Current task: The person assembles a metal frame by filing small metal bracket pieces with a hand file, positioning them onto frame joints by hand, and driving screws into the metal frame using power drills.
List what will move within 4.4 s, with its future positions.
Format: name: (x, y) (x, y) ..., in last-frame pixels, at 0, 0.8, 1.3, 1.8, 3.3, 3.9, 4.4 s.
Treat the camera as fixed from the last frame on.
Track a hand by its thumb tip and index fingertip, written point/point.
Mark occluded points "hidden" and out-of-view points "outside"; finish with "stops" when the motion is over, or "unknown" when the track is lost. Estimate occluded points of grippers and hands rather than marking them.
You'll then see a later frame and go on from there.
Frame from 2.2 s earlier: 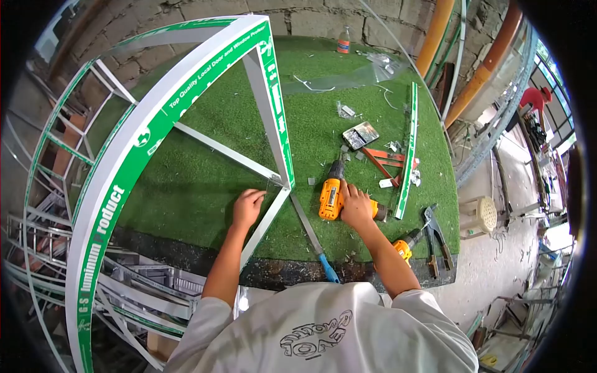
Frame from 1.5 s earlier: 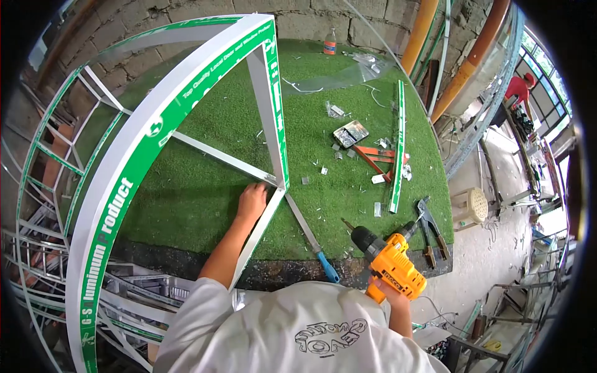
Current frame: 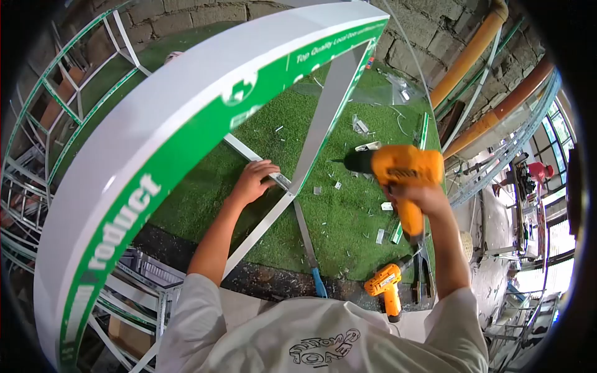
orange cordless drill with drill bit: (403, 177) (328, 157) (334, 163) (354, 166) (330, 159) (303, 148) (302, 146)
right hand: (395, 193)/(391, 173) (317, 160)/(305, 149) (317, 164)/(304, 155) stops

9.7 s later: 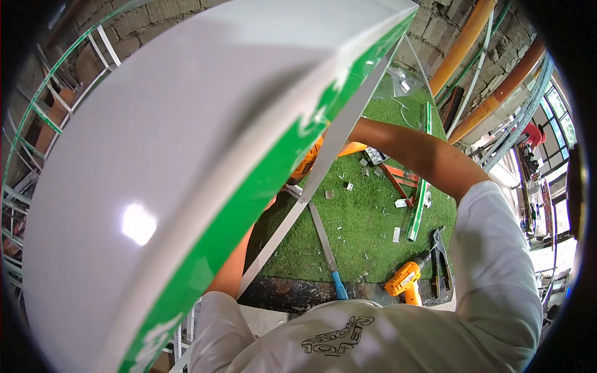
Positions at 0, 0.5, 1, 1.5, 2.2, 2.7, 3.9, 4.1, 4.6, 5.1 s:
orange cordless drill with drill bit: hidden hidden hidden hidden (389, 221) (373, 237) (354, 242) (353, 244) (342, 276) (336, 285)
left hand: (283, 189)/(282, 186) (284, 189)/(282, 187) (278, 186)/(277, 184) (280, 185)/(280, 183) (297, 197)/(300, 194) (293, 194)/(298, 193) (296, 197)/(297, 197) (295, 197)/(297, 197) (296, 200)/(296, 197) (296, 202)/(294, 198)

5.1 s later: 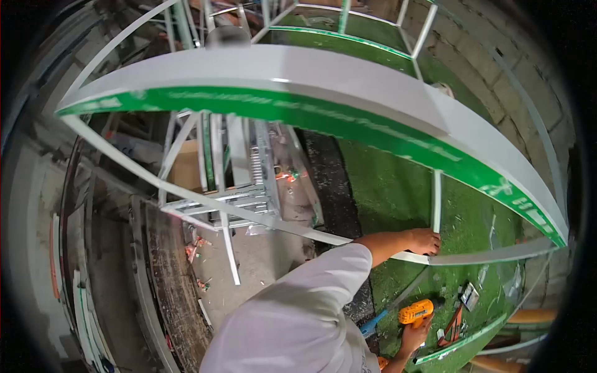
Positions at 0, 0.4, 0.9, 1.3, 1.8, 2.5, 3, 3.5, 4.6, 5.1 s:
orange cordless drill with drill bit: (418, 312) (472, 309) (472, 309) (472, 309) (472, 309) hidden hidden hidden hidden hidden
orange cordless drill with driver bit: (382, 364) (382, 364) (384, 369) outside (462, 327) (481, 244) (477, 243) (470, 244) stops
left hand: (428, 256)/(431, 253) (429, 255)/(432, 254) (429, 244)/(439, 241) stops
right hand: (413, 321)/(434, 314) (392, 364)/(417, 358) outside outside (485, 270)/(485, 258) (473, 260)/(470, 251) (472, 259)/(469, 250) (471, 260)/(467, 250) stops

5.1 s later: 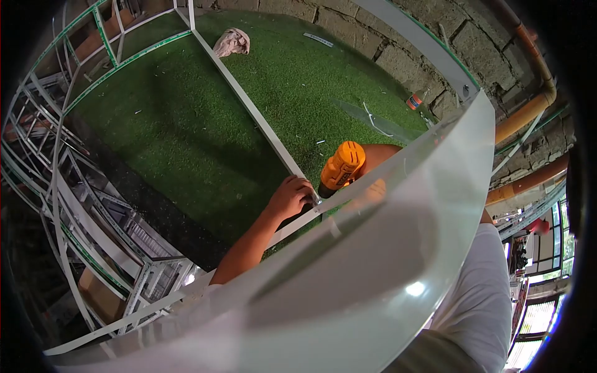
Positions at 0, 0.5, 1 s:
orange cordless drill with driver bit: (342, 168) (343, 168) (365, 149)
right hand: (363, 188)/(348, 176) (363, 187)/(348, 175) (378, 186)/(365, 165)

